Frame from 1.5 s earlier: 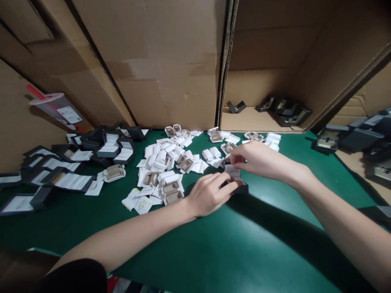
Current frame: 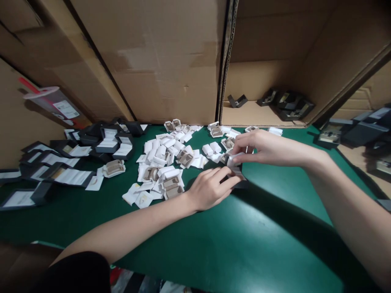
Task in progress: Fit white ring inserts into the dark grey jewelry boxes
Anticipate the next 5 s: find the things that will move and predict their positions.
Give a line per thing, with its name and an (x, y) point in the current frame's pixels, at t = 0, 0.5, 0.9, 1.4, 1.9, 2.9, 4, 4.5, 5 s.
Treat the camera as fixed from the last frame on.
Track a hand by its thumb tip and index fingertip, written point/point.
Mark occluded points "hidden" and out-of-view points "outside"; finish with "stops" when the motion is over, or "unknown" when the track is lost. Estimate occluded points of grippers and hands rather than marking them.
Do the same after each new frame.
right hand: (234, 160)/(237, 163) (237, 158)/(237, 164) (239, 158)/(238, 162) (235, 160)/(243, 162) (237, 165)/(230, 162) (242, 159)/(244, 163) (236, 167)/(235, 158) (235, 166)/(236, 157) (239, 159)/(239, 160)

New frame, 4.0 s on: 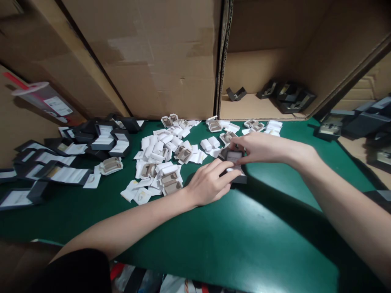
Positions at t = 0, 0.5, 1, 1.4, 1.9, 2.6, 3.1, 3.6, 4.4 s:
dark grey jewelry box: (237, 172) (237, 173) (236, 171) (237, 171) (236, 171) (215, 169) (85, 165) (94, 168) (76, 156)
white ring insert: (235, 161) (235, 162) (233, 161) (234, 162) (234, 165) (216, 172) (89, 164) (96, 169) hidden
left hand: (228, 180)/(239, 174) (228, 182)/(239, 175) (226, 181)/(237, 173) (223, 181)/(234, 170) (227, 181)/(232, 170) (206, 187)/(216, 171) (92, 175)/(91, 164) (89, 185)/(93, 173) (118, 176)/(111, 165)
right hand: (235, 162)/(234, 153) (233, 161)/(235, 152) (238, 153)/(238, 154) (236, 160)/(234, 157) (231, 154)/(226, 156) (259, 155)/(253, 155) (257, 152)/(253, 154) (255, 154)/(252, 156) (253, 158)/(249, 158)

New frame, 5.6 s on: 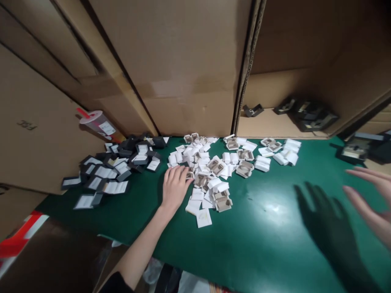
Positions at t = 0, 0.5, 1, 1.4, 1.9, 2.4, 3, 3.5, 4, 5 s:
dark grey jewelry box: hidden (343, 207) (288, 172) (292, 169) (289, 178) (281, 185) (280, 186) stops
white ring insert: (188, 175) (184, 171) (270, 190) (260, 177) (257, 178) (256, 192) stops
flat white lid liner: hidden hidden hidden hidden hidden hidden (227, 163) (230, 163) (230, 165) (271, 157)
left hand: (192, 178)/(189, 169) (190, 176)/(188, 168) (268, 199)/(274, 189) (252, 185)/(269, 175) (252, 185)/(268, 173) (237, 173)/(250, 177) (227, 168)/(230, 161) (222, 165)/(238, 163) (234, 162)/(230, 161) (248, 158)/(262, 165)

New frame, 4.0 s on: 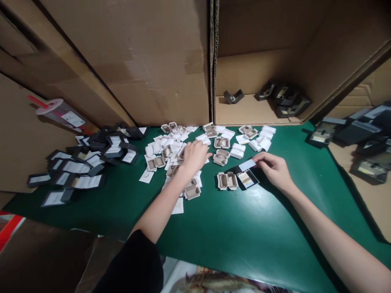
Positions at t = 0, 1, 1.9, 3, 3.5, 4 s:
flat white lid liner: (206, 156) (233, 147) (263, 163) (244, 171) stops
left hand: (210, 153)/(206, 152) (214, 149)/(224, 155) (242, 166)/(247, 157) (237, 163)/(249, 157) (238, 164)/(250, 157) (238, 163)/(246, 159)
right hand: (259, 163)/(253, 164) (266, 157)/(261, 158) (271, 163)/(273, 162) (254, 174)/(247, 173) (249, 178)/(246, 179) (248, 183)/(246, 184)

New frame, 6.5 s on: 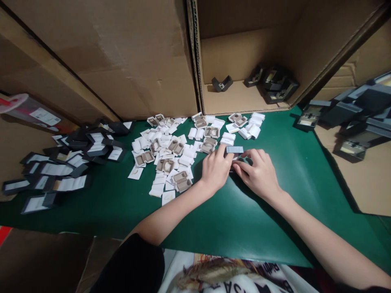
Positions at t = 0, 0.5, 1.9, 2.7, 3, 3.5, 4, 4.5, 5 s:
white ring insert: (218, 171) (218, 171) (218, 171) (218, 171) (218, 171) (218, 171) (218, 171) (211, 182) (235, 170)
left hand: (229, 160)/(230, 158) (232, 159)/(229, 158) (231, 159)/(232, 154) (231, 159)/(233, 156) (231, 160)/(235, 156) (230, 160)/(230, 158) (225, 160)/(231, 160) (209, 189)/(214, 173) (235, 166)/(237, 169)
right hand: (237, 166)/(235, 165) (236, 166)/(235, 166) (236, 167)/(234, 163) (238, 164)/(236, 162) (239, 163)/(237, 161) (239, 163)/(236, 157) (252, 158)/(242, 157) (259, 163)/(248, 166) (238, 173)/(237, 165)

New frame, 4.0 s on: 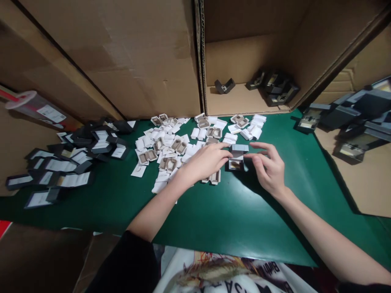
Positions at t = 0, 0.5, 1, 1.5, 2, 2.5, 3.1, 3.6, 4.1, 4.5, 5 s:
white ring insert: (212, 177) (213, 181) (236, 167) (243, 157) (246, 159) (242, 163) (239, 164) (236, 164) stops
left hand: (227, 158)/(233, 159) (212, 187)/(216, 172) (238, 164)/(240, 167) (235, 162)/(241, 150) (236, 165)/(236, 166) (236, 175)/(238, 144) (236, 174)/(238, 146) (234, 172)/(235, 148) (235, 169)/(236, 160) (237, 167)/(237, 160) (235, 166)/(236, 165)
right hand: (254, 158)/(244, 156) (260, 162)/(250, 165) (240, 171)/(240, 163) (245, 168)/(249, 157) (248, 169)/(252, 155) (246, 171)/(239, 162) (240, 172)/(236, 160) (246, 165)/(236, 161) (245, 165)/(238, 165) (245, 165)/(239, 162) (244, 166)/(242, 165)

